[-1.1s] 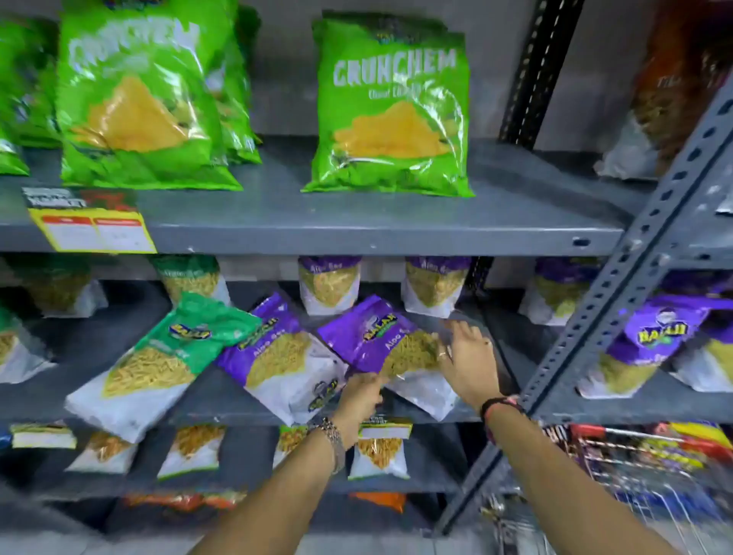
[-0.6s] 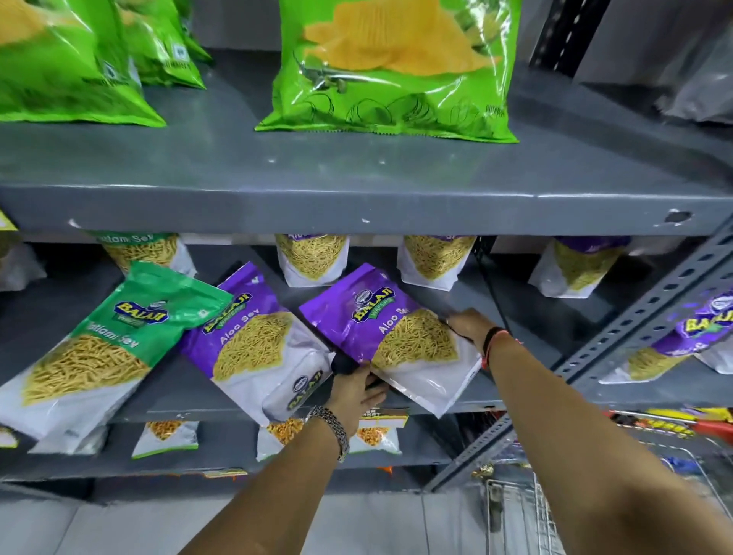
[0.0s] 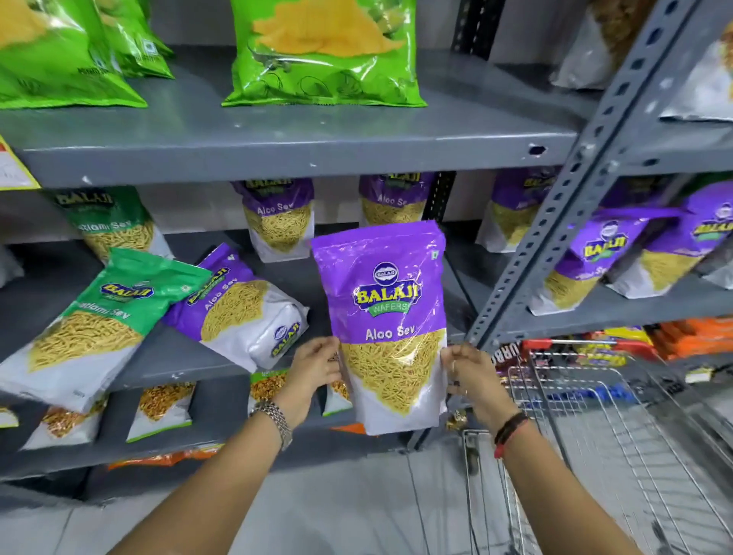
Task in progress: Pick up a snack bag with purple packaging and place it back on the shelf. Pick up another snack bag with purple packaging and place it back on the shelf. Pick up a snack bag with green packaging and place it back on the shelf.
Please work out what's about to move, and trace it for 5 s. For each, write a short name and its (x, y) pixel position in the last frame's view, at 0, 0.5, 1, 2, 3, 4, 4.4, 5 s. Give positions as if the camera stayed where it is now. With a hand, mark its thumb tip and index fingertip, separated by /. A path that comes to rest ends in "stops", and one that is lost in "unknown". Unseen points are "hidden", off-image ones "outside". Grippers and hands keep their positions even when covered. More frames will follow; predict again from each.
purple Balaji Aloo Sev bag: (385, 326) (425, 306) (388, 252) stops
purple Balaji Aloo Sev bag: (235, 311) (235, 311) (235, 311) (234, 307) (242, 319) (219, 257) stops
green Balaji Ratlami Sev bag: (97, 326) (97, 326) (97, 326) (97, 326) (97, 326) (100, 324) (97, 327) (54, 331)
left hand: (340, 340)/(345, 343) (367, 310)/(371, 317) (338, 248)/(342, 252) (196, 335)/(207, 342) (177, 339)/(173, 351) (77, 296)/(84, 287) (49, 327)/(59, 332) outside/(27, 375)
right hand: (448, 366)/(440, 362) (484, 358)/(477, 355) (426, 270)/(420, 273) (271, 287)/(273, 282) (327, 345)/(315, 362) (248, 351)/(234, 345) (128, 332)/(124, 339) (129, 344)/(107, 351)

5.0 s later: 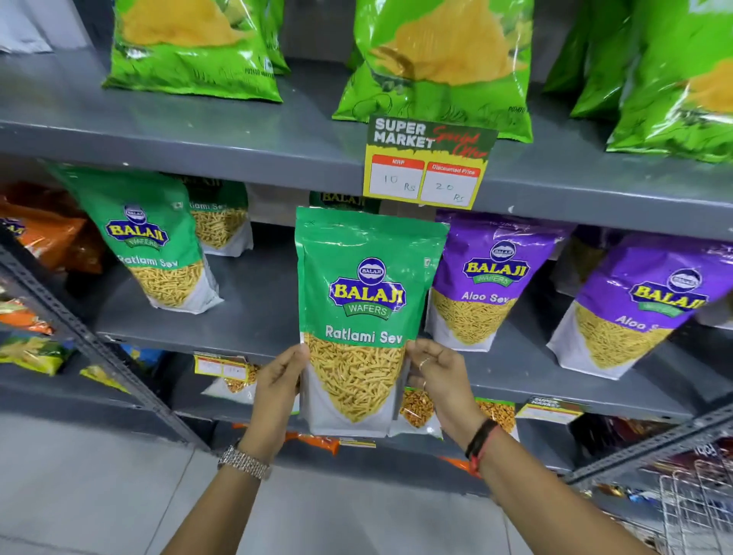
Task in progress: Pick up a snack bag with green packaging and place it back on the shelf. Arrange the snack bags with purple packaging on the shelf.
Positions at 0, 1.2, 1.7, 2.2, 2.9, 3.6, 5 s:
purple Balaji Aloo Sev bag: (636, 307) (636, 307) (636, 307) (636, 307) (636, 307) (636, 307) (659, 309)
purple Balaji Aloo Sev bag: (483, 283) (483, 283) (483, 283) (483, 283) (493, 288) (516, 288) (504, 287)
green Balaji Ratlami Sev bag: (361, 323) (351, 269) (337, 262) (322, 266) stops
left hand: (306, 347)/(320, 353) (312, 287)/(316, 294) (329, 305)/(312, 288) (320, 330)/(314, 326) (457, 337)/(466, 316) (482, 336)/(469, 310) (624, 361)/(607, 336)
right hand: (408, 348)/(401, 352) (390, 289)/(382, 282) (364, 305)/(358, 301) (423, 355)/(415, 335) (498, 338)/(498, 317) (535, 354)/(533, 317) (671, 368)/(662, 348)

